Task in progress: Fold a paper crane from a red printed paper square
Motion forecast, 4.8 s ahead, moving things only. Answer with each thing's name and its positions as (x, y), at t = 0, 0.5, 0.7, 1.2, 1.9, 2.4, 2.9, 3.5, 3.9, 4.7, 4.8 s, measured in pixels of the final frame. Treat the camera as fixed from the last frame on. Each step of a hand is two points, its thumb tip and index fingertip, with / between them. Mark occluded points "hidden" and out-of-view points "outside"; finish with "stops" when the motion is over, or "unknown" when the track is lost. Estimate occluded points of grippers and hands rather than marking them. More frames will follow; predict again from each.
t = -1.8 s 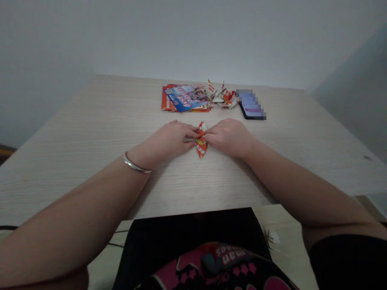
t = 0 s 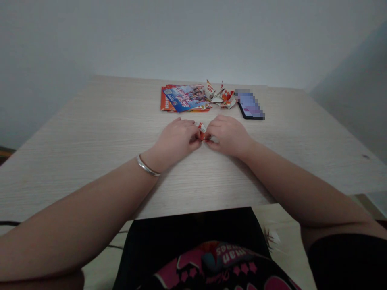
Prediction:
right hand: (207, 141)/(207, 140) (206, 139)/(206, 139) (206, 139)/(208, 140) (204, 136)/(211, 140) (202, 135)/(210, 138) (203, 133)/(207, 137) (202, 132)/(206, 136) (202, 133)/(207, 132) (202, 137)/(205, 134) stops

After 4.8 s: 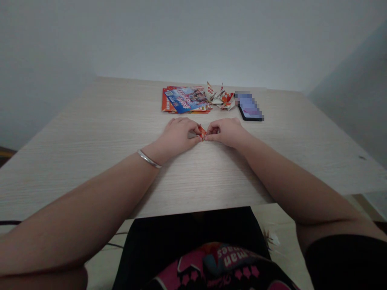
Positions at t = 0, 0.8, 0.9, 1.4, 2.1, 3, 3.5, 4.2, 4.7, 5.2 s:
left hand: (200, 138)/(199, 136) (199, 142)/(194, 131) (200, 143)/(195, 133) (204, 146)/(206, 139) (200, 144)/(201, 139) (203, 138)/(202, 134) (201, 135)/(203, 129) (202, 134)/(200, 132) (202, 135)/(198, 138) (201, 133)/(200, 137)
right hand: (204, 138)/(207, 136) (203, 145)/(202, 138) (202, 145)/(202, 138) (203, 146)/(206, 148) (203, 147)/(206, 143) (206, 140)/(207, 141) (205, 135)/(204, 139) (203, 136)/(207, 131) (201, 138)/(205, 134) (203, 138)/(206, 138)

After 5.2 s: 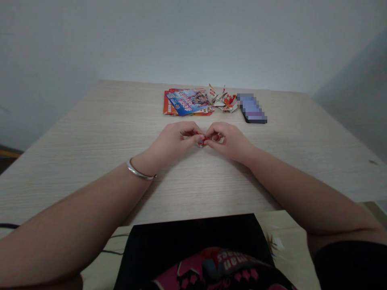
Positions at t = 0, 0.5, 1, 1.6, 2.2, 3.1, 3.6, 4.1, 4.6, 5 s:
partly folded red paper crane: (203, 140) (203, 140) (202, 141) (204, 140) (204, 138) (199, 133) (204, 144) (204, 145) (204, 140) (204, 140)
left hand: (202, 137)/(201, 142) (202, 133)/(200, 138) (203, 140)/(196, 146) (200, 137)/(197, 140) (202, 132)/(197, 136) (203, 140)/(201, 141) (204, 143)/(204, 150) (204, 145)/(201, 147) (203, 139)/(200, 142) (202, 139)/(199, 143)
right hand: (204, 142)/(208, 142) (205, 141)/(209, 141) (202, 144)/(209, 141) (202, 147)/(206, 145) (202, 147)/(208, 148) (204, 143)/(208, 144) (205, 141)/(205, 137) (206, 141)/(201, 133) (207, 136)/(202, 132) (206, 136)/(207, 136)

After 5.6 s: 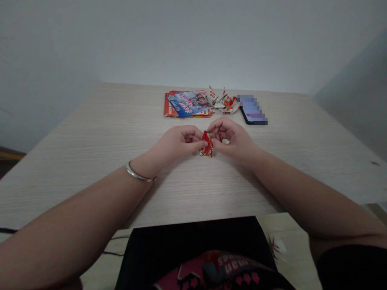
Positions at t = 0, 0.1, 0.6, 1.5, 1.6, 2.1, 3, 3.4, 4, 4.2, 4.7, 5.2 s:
partly folded red paper crane: (206, 145) (207, 146) (207, 152) (203, 148) (203, 148) (202, 143) (199, 143) stops
left hand: (208, 145)/(203, 147) (208, 146)/(203, 148) (212, 153)/(209, 152) (208, 149)/(204, 153) (208, 148)/(205, 153) (209, 143)/(204, 145) (207, 141)/(202, 142) stops
right hand: (209, 143)/(209, 136) (209, 144)/(208, 137) (213, 145)/(212, 143) (212, 141)/(210, 145) (212, 142)/(211, 145) (211, 140)/(211, 144) (208, 140)/(209, 141) stops

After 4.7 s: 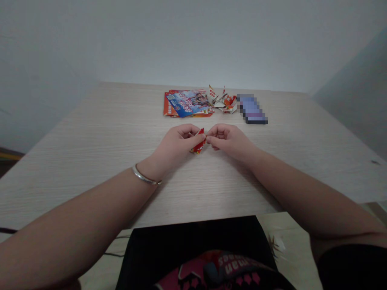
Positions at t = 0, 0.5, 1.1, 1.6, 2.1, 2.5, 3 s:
left hand: (207, 138)/(203, 141) (206, 139)/(201, 142) (206, 138)/(200, 144) (205, 136)/(200, 143) (204, 138)/(201, 142) (203, 129)/(201, 139) (200, 136)/(202, 137)

